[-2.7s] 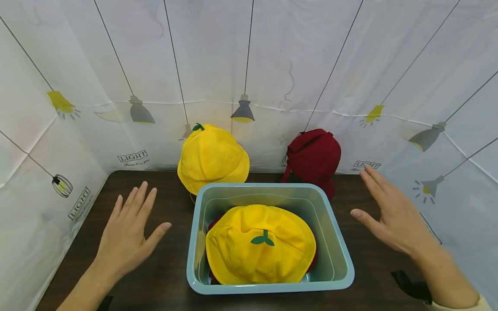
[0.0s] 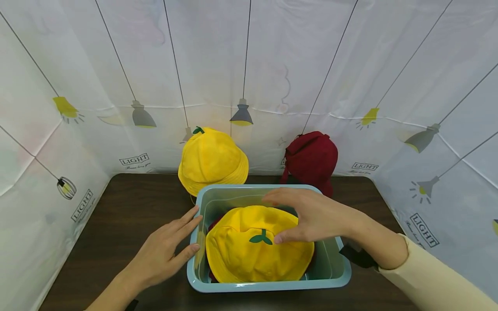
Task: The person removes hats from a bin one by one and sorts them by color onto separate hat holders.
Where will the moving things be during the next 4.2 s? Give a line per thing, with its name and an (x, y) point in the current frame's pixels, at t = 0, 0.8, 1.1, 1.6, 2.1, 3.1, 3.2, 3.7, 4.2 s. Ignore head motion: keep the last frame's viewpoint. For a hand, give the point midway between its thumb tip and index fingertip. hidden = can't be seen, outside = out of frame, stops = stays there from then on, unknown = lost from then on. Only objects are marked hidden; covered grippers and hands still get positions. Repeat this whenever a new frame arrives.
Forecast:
yellow bucket hat with green sprout: (259, 246) (259, 246) (260, 247) (261, 246) (260, 245) (265, 241) (265, 240) (271, 235) (271, 226)
right hand: (272, 220) (266, 229) (267, 231) (268, 231) (270, 228) (279, 215) (279, 214) (283, 201) (286, 185)

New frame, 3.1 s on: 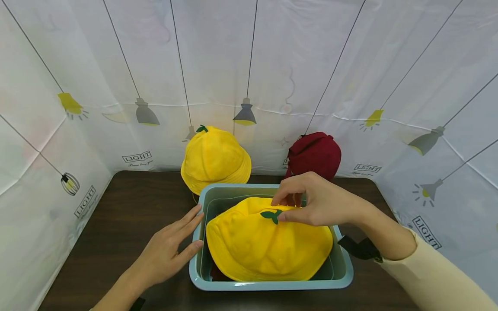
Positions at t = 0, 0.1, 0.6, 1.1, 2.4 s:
yellow bucket hat with green sprout: (268, 241) (268, 240) (274, 234) (275, 226) (261, 170)
right hand: (282, 215) (283, 214) (287, 201) (291, 185) (283, 122)

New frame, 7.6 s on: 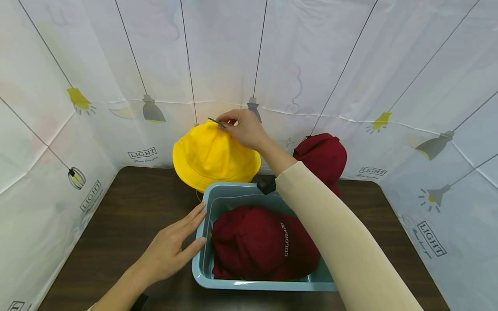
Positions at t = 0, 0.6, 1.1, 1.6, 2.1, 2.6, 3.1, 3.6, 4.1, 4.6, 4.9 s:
right hand: (225, 125) (239, 116) (250, 115) (265, 130) (267, 162) (267, 185) (261, 205) (259, 218) (258, 229) (258, 233) (260, 235)

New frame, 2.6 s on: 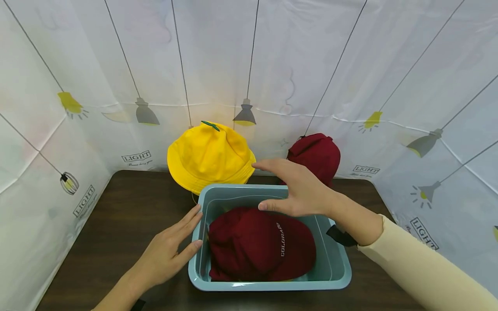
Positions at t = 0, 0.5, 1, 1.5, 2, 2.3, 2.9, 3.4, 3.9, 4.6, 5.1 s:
dark red baseball cap: (261, 245) (261, 245) (261, 245) (261, 245) (261, 245) (258, 241) (259, 247) (260, 246) (259, 244) (255, 237) (257, 230)
right hand: (262, 186) (256, 206) (254, 218) (254, 230) (254, 234) (256, 235) (257, 236) (258, 236) (261, 232) (271, 221) (278, 213)

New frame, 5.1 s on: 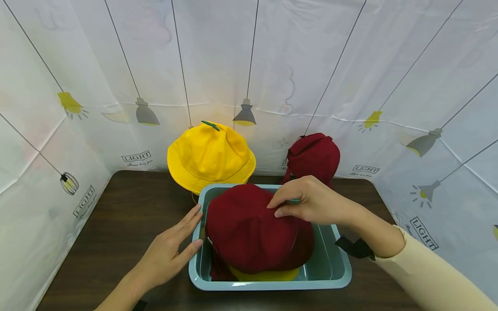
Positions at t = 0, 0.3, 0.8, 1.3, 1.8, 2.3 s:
dark red baseball cap: (258, 229) (258, 224) (267, 211) (280, 194) (289, 179) hidden
right hand: (278, 212) (282, 205) (294, 189) (309, 171) (325, 154) unknown

